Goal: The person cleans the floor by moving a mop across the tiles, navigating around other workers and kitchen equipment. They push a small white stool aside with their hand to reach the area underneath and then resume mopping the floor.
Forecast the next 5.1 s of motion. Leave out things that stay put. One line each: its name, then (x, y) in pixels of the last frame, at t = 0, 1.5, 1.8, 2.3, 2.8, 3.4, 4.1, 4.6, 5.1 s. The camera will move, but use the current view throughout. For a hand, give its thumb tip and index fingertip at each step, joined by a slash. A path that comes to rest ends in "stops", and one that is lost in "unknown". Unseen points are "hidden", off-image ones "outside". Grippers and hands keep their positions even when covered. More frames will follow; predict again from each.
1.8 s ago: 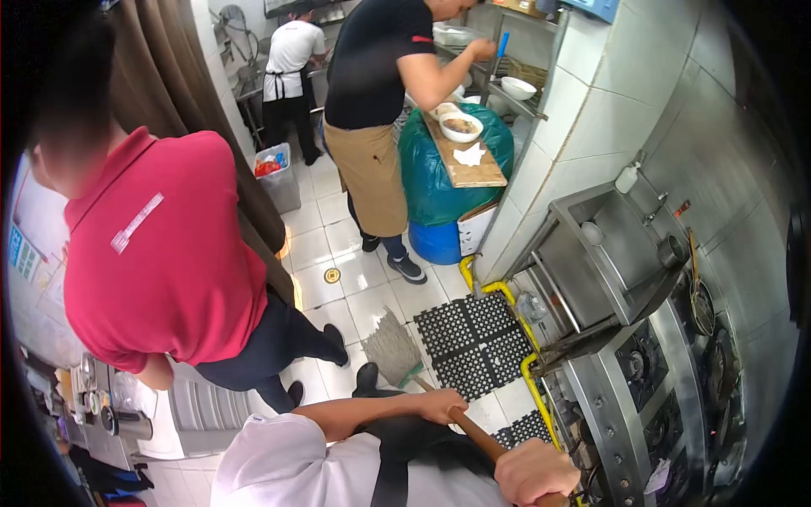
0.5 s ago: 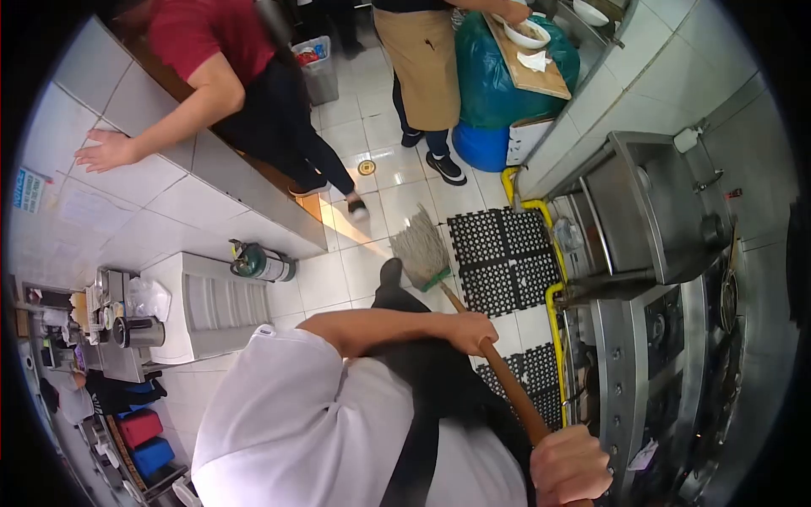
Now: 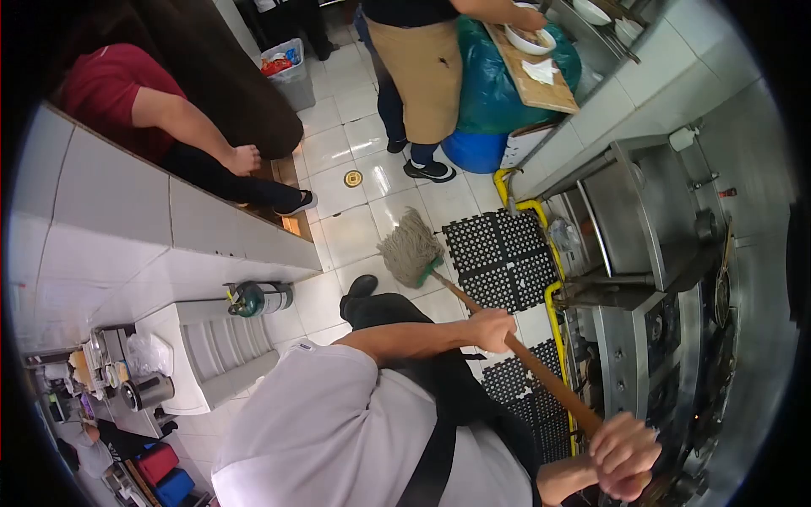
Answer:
string mop with wooden handle: (514, 345) (290, 275) (302, 424) (299, 493) (295, 443) (316, 478) (275, 504) outside (267, 493)
left hand: (504, 345)/(507, 336) (310, 268)/(316, 262) (324, 387)/(328, 386) (315, 447)/(319, 447) (333, 389)/(334, 389) (346, 430)/(352, 425) (304, 444)/(308, 442) (262, 485)/(261, 478) (307, 466)/(315, 464)
right hand: (638, 489)/(612, 477) (239, 372)/(243, 381) outside outside outside/(206, 500) outside outside outside outside

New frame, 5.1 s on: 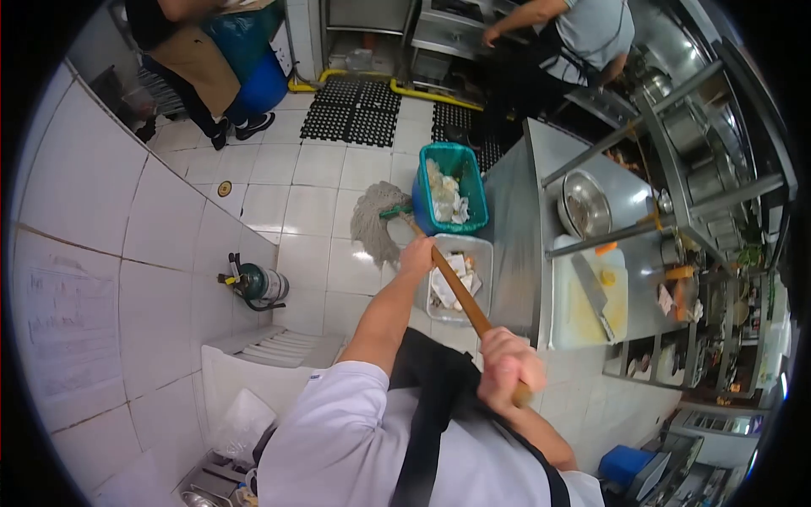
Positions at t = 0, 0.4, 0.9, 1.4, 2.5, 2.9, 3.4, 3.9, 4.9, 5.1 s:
string mop with wooden handle: (438, 259) (444, 267) (447, 342) (433, 281) (512, 358) (489, 359) (441, 361) (572, 399) (583, 432) (593, 437)
left hand: (435, 259)/(434, 248) (440, 269)/(440, 257) (443, 336)/(442, 334) (442, 277)/(440, 276) (471, 336)/(465, 335) (454, 334)/(450, 332) (406, 342)/(398, 333) (534, 365)/(523, 365) (544, 405)/(541, 400) (553, 415)/(551, 408)
right hand: (506, 354)/(501, 367) (518, 353)/(517, 367) (595, 503)/(584, 475) (641, 367)/(607, 368) (673, 398)/(660, 393) (656, 395)/(643, 392) (585, 399)/(581, 399) (685, 409)/(679, 406) (655, 459)/(650, 456) (655, 465)/(653, 462)

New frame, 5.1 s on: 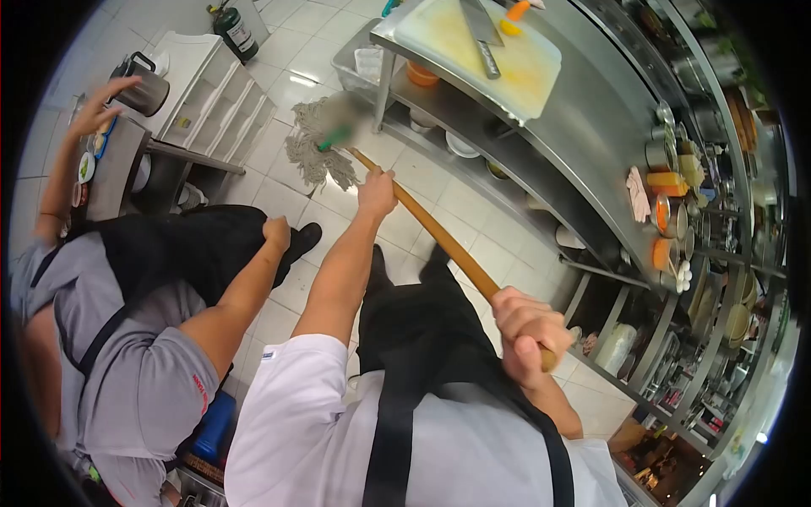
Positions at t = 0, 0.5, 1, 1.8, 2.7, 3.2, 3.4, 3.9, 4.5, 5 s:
string mop with wooden handle: (404, 196) (568, 306) (622, 358) (570, 320) (622, 390) (596, 399) (553, 417) (479, 459) (533, 452) (565, 451)
left hand: (393, 197)/(392, 180) (530, 277)/(533, 272) (591, 346)/(592, 344) (531, 296)/(532, 292) (603, 371)/(599, 366) (575, 368)/(572, 363) (529, 372)/(525, 369) (460, 387)/(451, 391) (504, 403)/(497, 408) (546, 413)/(539, 423)
right hand: (523, 339)/(524, 344) (658, 431)/(651, 429) (667, 430)/(660, 434) (651, 420)/(643, 420) (661, 450)/(660, 447) (670, 458)/(668, 454) (641, 479)/(643, 465) outside (578, 501)/(587, 492) (603, 484)/(608, 475)

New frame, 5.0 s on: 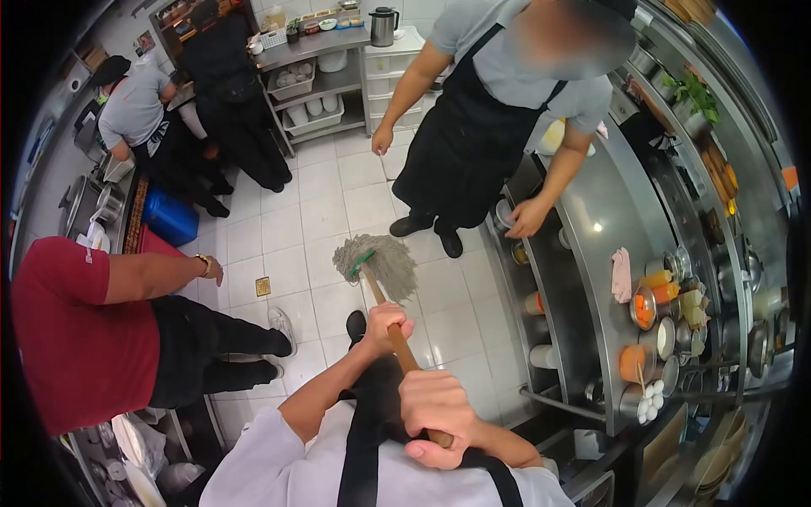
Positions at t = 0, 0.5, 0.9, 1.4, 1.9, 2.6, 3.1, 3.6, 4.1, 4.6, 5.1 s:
string mop with wooden handle: (397, 337) (340, 238) (317, 164) (322, 190) (424, 286) (503, 338) (441, 216) (390, 103) (405, 144) (505, 343) (538, 438)
left hand: (411, 323)/(393, 330) (363, 241)/(350, 247) (350, 189)/(337, 192) (374, 236)/(359, 239) (424, 304)/(420, 301) (482, 356)/(480, 354) (443, 243)/(444, 238) (407, 188)/(408, 180) (274, 304)/(270, 310) (492, 355)/(508, 340) (522, 443)/(517, 439)
right hand: (405, 448)/(430, 430) (306, 285)/(331, 282) (280, 150)/(296, 161) (263, 92)/(294, 123) (525, 302)/(510, 320) (642, 419)/(611, 411) (503, 226)/(499, 255) (405, 126)/(402, 134) (432, 183)/(432, 191) (578, 431)/(570, 435) outside

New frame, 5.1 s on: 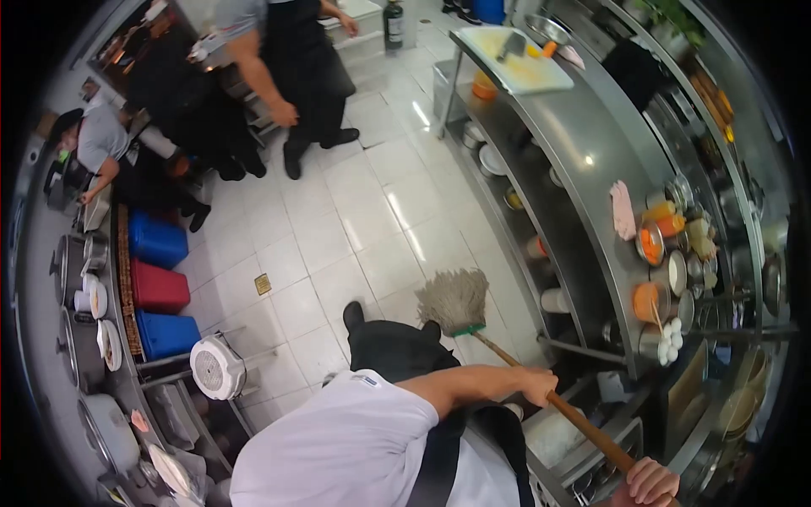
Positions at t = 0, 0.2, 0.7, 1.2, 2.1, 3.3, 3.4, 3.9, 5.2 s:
string mop with wooden handle: (558, 403) (530, 394) (355, 330) (294, 296) (369, 465) (248, 127) (253, 122) (314, 202) (269, 84)
left hand: (544, 404)/(538, 400) (523, 386)/(517, 383) (403, 336)/(404, 332) (345, 291)/(345, 284) (398, 439)/(397, 429) (278, 136)/(278, 126) (281, 136)/(279, 122) (340, 224)/(340, 216) (313, 111)/(299, 119)
right hand: (668, 497)/(650, 500) (656, 504)/outside (307, 469)/(339, 478) (230, 402)/(254, 410) outside (220, 122)/(222, 127) (229, 117)/(230, 122) (281, 233)/(292, 237) (204, 26)/(215, 43)

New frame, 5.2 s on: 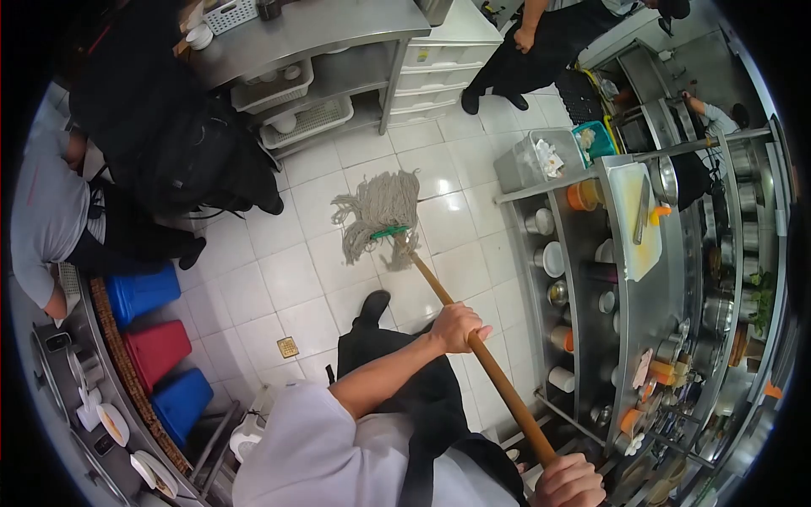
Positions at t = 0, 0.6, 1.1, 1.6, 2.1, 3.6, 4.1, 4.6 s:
string mop with wooden handle: (478, 346) (520, 266) (538, 279) (446, 204) (560, 307) (483, 457) (473, 503) (330, 468)
left hand: (488, 331)/(465, 335) (497, 245)/(491, 251) (512, 256)/(499, 267) (426, 191)/(419, 197) (530, 291)/(529, 291) (472, 410)/(469, 405) (482, 466)/(479, 461) (358, 433)/(356, 427)
right hand: outside (649, 390)/(625, 382) (693, 399)/(672, 381) (572, 282)/(558, 288) (689, 397)/(678, 398) outside outside outside

